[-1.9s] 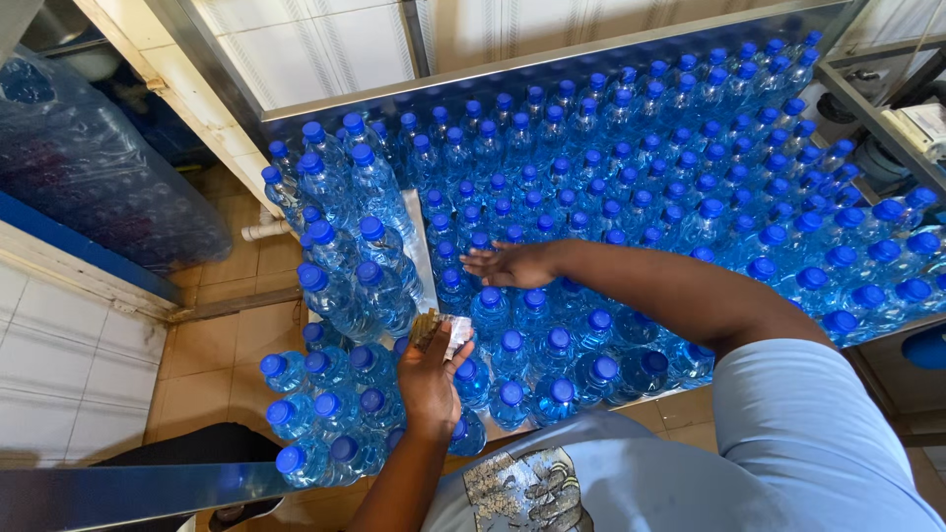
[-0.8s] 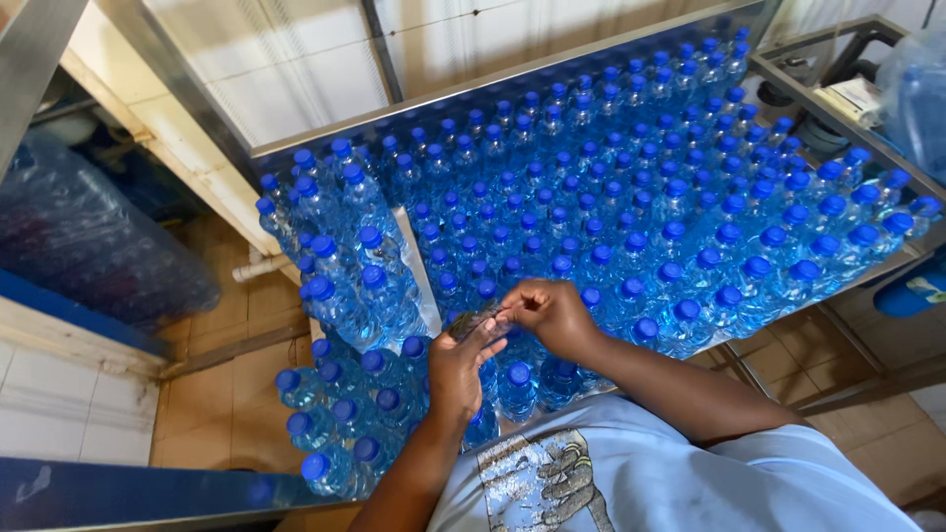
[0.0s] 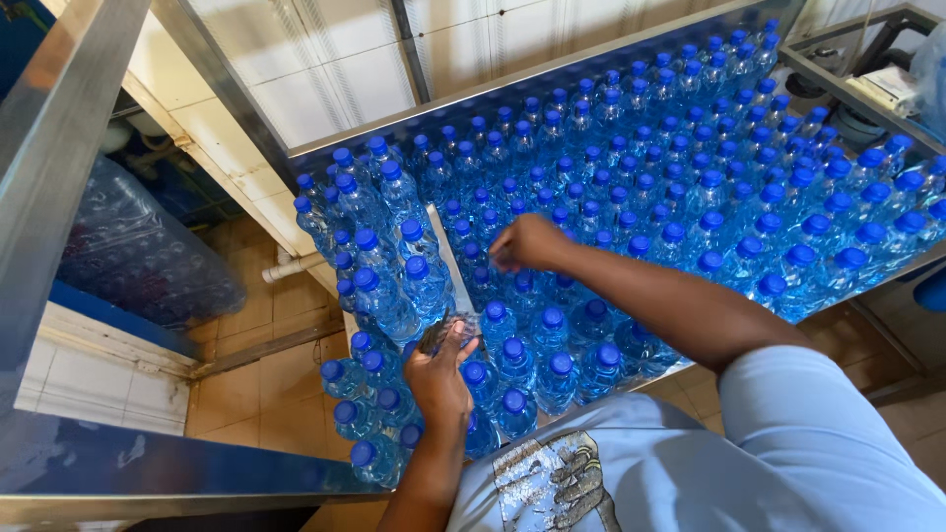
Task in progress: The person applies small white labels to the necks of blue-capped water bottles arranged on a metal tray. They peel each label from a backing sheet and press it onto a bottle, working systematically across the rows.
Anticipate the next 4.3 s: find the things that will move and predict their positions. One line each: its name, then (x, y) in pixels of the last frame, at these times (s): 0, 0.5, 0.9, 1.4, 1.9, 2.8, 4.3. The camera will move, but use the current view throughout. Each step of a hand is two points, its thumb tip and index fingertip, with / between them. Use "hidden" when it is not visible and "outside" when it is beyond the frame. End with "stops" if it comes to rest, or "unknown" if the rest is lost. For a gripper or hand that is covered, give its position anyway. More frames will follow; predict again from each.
stack of clear plastic neck labels: (446, 334) (431, 343) (434, 341) (449, 331) (451, 329) (439, 341) (483, 327)
left hand: (463, 332)/(456, 327) (444, 342)/(438, 336) (450, 339)/(442, 333) (461, 332)/(456, 327) (470, 331)/(464, 327) (451, 335)/(453, 332) (499, 334)/(496, 323)
right hand: (495, 265)/(482, 264) (474, 291)/(467, 270) (473, 292)/(465, 286) (462, 329)/(458, 317) (488, 344)/(476, 337) (448, 258)/(442, 240) (516, 327)/(500, 322)

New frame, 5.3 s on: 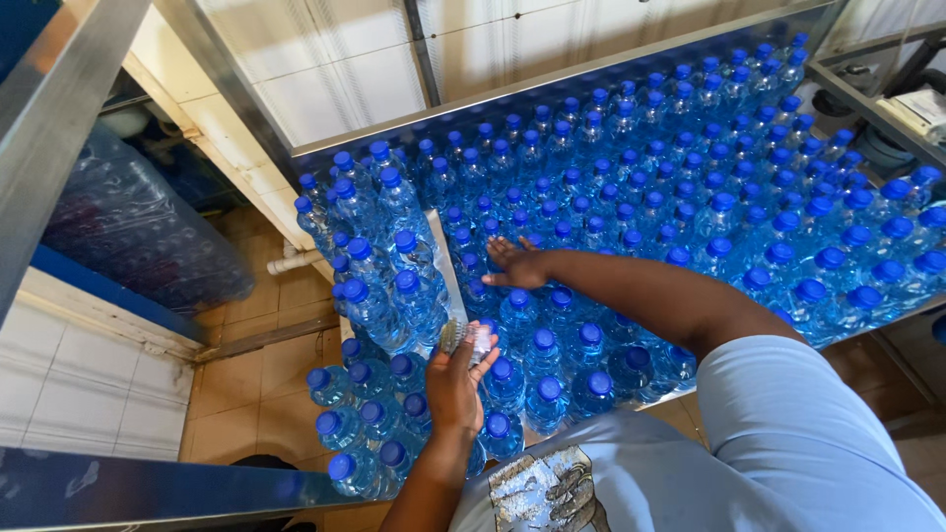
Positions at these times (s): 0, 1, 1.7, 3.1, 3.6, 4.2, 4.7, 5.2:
stack of clear plastic neck labels: (464, 338) (513, 335) (499, 328) (509, 325) (505, 329) (502, 332) (503, 332) (495, 335)
left hand: (471, 345)/(474, 328) (528, 343)/(531, 338) (522, 337)/(522, 328) (525, 323)/(521, 328) (526, 328)/(526, 323) (512, 335)/(521, 324) (516, 329)/(518, 326) (519, 332)/(518, 334)
right hand: (475, 288)/(480, 250) (550, 340)/(542, 336) (540, 255)/(534, 245) (534, 306)/(535, 301) (554, 232)/(547, 231) (543, 245)/(544, 222) (528, 335)/(517, 307) (528, 308)/(526, 306)

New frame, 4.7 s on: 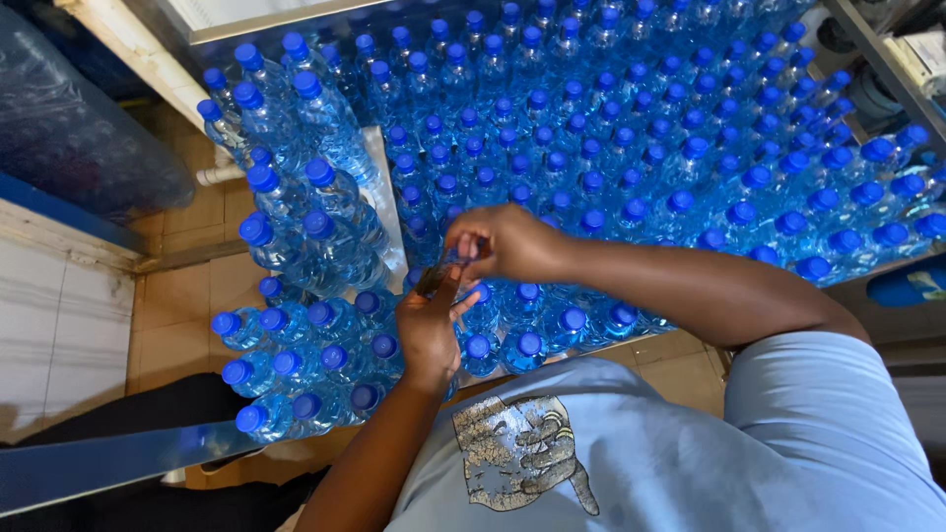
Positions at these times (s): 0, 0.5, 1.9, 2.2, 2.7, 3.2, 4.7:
stack of clear plastic neck labels: (438, 281) (428, 284) (382, 294) (386, 293) (398, 289) (368, 302) (381, 304)
left hand: (453, 278)/(456, 274) (454, 283)/(454, 283) (384, 300)/(390, 288) (402, 293)/(400, 288) (418, 293)/(416, 290) (390, 303)/(394, 299) (395, 306)/(405, 301)
right hand: (463, 286)/(452, 256) (463, 259)/(461, 258) (371, 189)/(361, 146) (409, 295)/(398, 264) (426, 273)/(427, 269) (400, 279)/(377, 276) (364, 163)/(367, 126)

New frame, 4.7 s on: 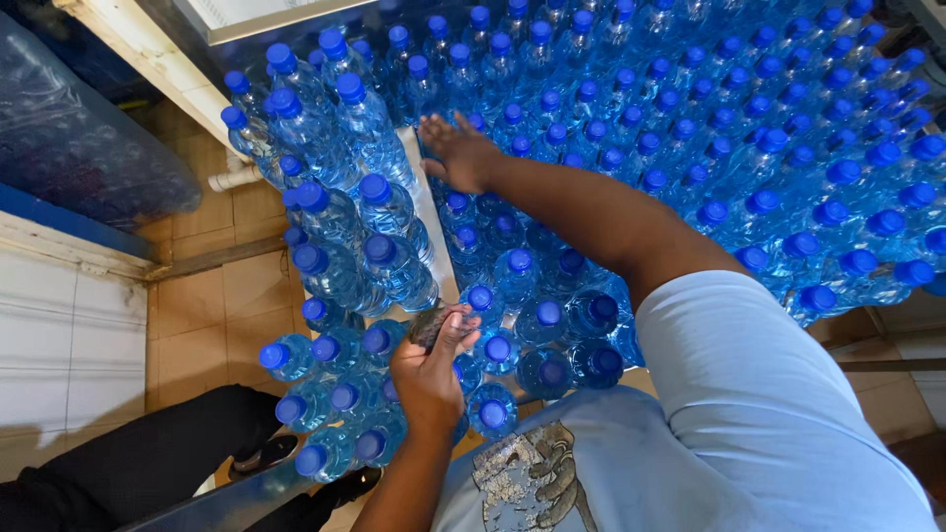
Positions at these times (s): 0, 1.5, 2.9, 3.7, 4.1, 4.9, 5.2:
stack of clear plastic neck labels: (439, 324) (458, 312) (444, 310) (434, 305) (439, 316) (429, 312) (447, 314)
single clear neck label: hidden hidden hidden hidden (465, 288) (482, 220) hidden
left hand: (455, 326)/(464, 319) (476, 322)/(483, 306) (451, 312)/(460, 306) (449, 310)/(452, 306) (460, 313)/(459, 310) (459, 310)/(455, 300) (450, 320)/(469, 302)
right hand: (406, 167)/(405, 125) (522, 205)/(513, 218) (474, 191)/(470, 145) (457, 324)/(441, 287) (471, 296)/(462, 283) (488, 215)/(461, 212) (487, 114)/(465, 117)

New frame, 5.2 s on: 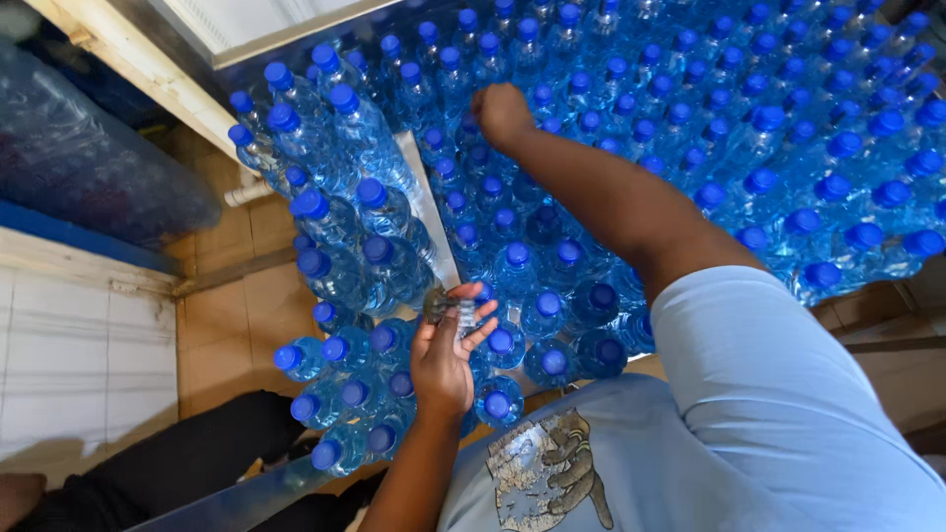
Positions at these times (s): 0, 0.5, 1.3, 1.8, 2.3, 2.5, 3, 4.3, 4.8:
stack of clear plastic neck labels: (448, 310) (444, 315) (510, 309) (512, 318) (487, 296) (486, 293) (482, 287) (500, 297) (473, 287)
single clear neck label: hidden hidden hidden (543, 313) (534, 132) hidden hidden hidden hidden
left hand: (451, 316)/(469, 298) (460, 315)/(468, 305) (535, 317)/(536, 308) (521, 327)/(528, 297) (493, 298)/(504, 287) (488, 300)/(508, 286) (498, 286)/(501, 273) (521, 298)/(527, 294) (487, 291)/(492, 278)
right hand: (478, 114)/(457, 118) (431, 153)/(435, 106) (542, 323)/(539, 301) (567, 311)/(546, 320) (530, 136)/(516, 130) (508, 140)/(500, 136) (488, 179)/(494, 123) (556, 305)/(543, 312) (573, 126)/(556, 121)

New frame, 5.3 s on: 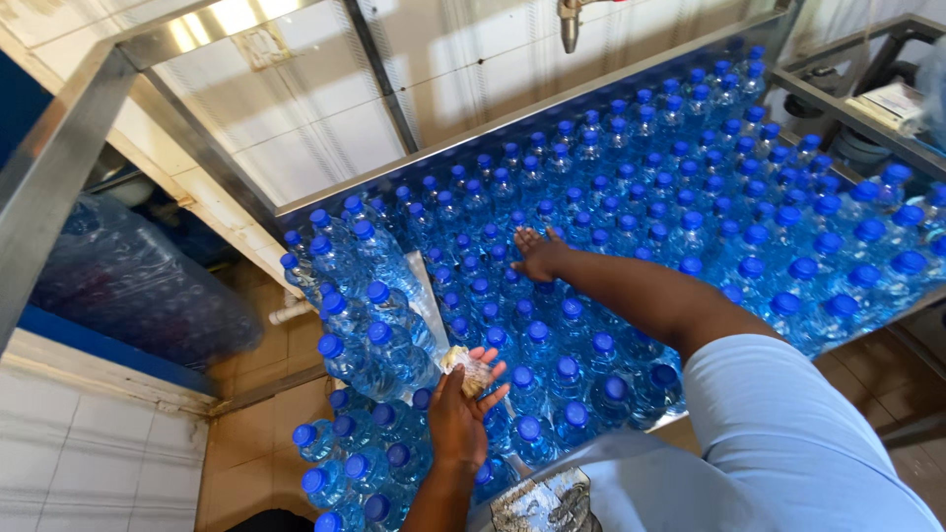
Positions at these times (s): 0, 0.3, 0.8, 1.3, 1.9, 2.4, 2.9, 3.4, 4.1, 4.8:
stack of clear plastic neck labels: (467, 369) (468, 364) (507, 364) (459, 366) (463, 380) (463, 369) (461, 372) (488, 355) (472, 373) (471, 382)
left hand: (457, 372)/(480, 356) (476, 362)/(477, 350) (523, 368)/(523, 362) (477, 361)/(478, 354) (470, 379)/(474, 371) (467, 367)/(473, 360) (473, 365)/(470, 357) (501, 354)/(503, 347) (484, 366)/(487, 362) (468, 378)/(481, 373)
right hand: (500, 271)/(507, 235) (496, 310)/(489, 304) (536, 360)/(516, 341) (517, 294)/(503, 299) (491, 213)/(483, 216) (470, 247)/(481, 214) (451, 258)/(453, 223) (510, 346)/(493, 324) (508, 358)/(503, 359) (516, 211)/(509, 214)

